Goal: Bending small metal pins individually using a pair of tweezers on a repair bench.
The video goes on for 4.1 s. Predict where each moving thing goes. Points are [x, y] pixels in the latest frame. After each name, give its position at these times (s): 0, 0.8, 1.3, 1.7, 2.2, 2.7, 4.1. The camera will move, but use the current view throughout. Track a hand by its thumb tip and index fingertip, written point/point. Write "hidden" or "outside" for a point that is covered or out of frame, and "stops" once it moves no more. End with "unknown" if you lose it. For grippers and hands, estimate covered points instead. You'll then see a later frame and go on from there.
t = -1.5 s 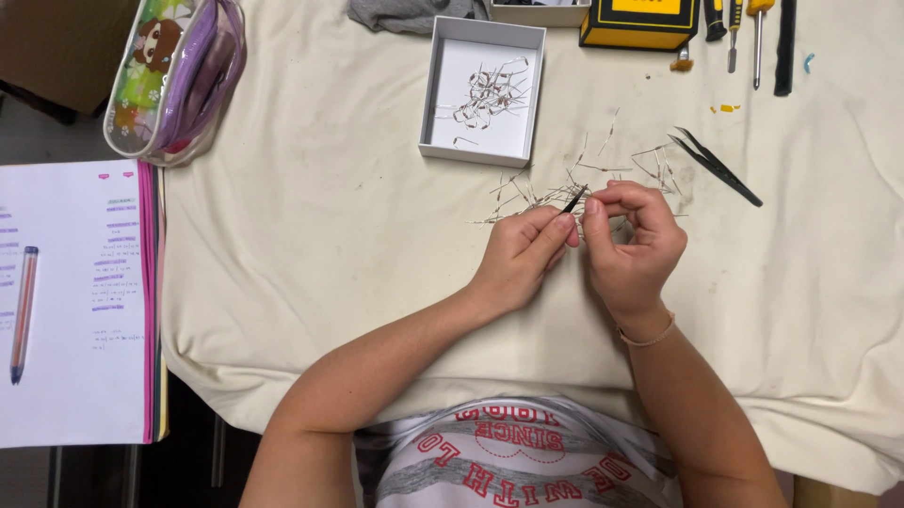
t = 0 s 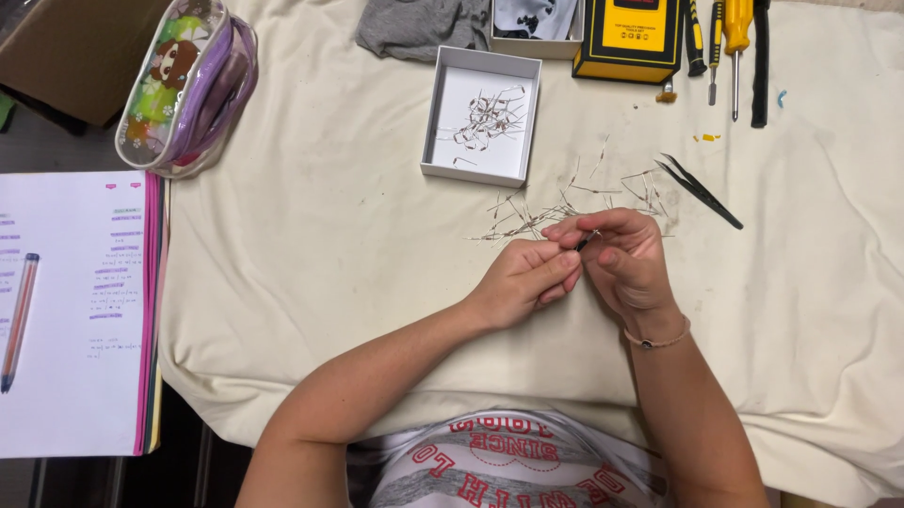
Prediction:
straight black tweezers: [581, 244] [583, 245] [587, 251] [573, 234] [559, 247] [542, 290] [542, 290]
small metal pin: [596, 234] [597, 234] [604, 239] [585, 220] [594, 211] [571, 210] [471, 148]
left hand: [576, 253]/[573, 287] [579, 254]/[572, 290] [580, 258]/[573, 294] [571, 243]/[569, 280] [571, 251]/[569, 243] [554, 221]/[562, 186] [464, 154]/[471, 150]
right hand: [600, 252]/[586, 222] [592, 259]/[582, 222] [586, 263]/[573, 248] [584, 242]/[590, 228] [611, 201]/[613, 200] [590, 210]/[599, 206] [523, 302]/[524, 273]

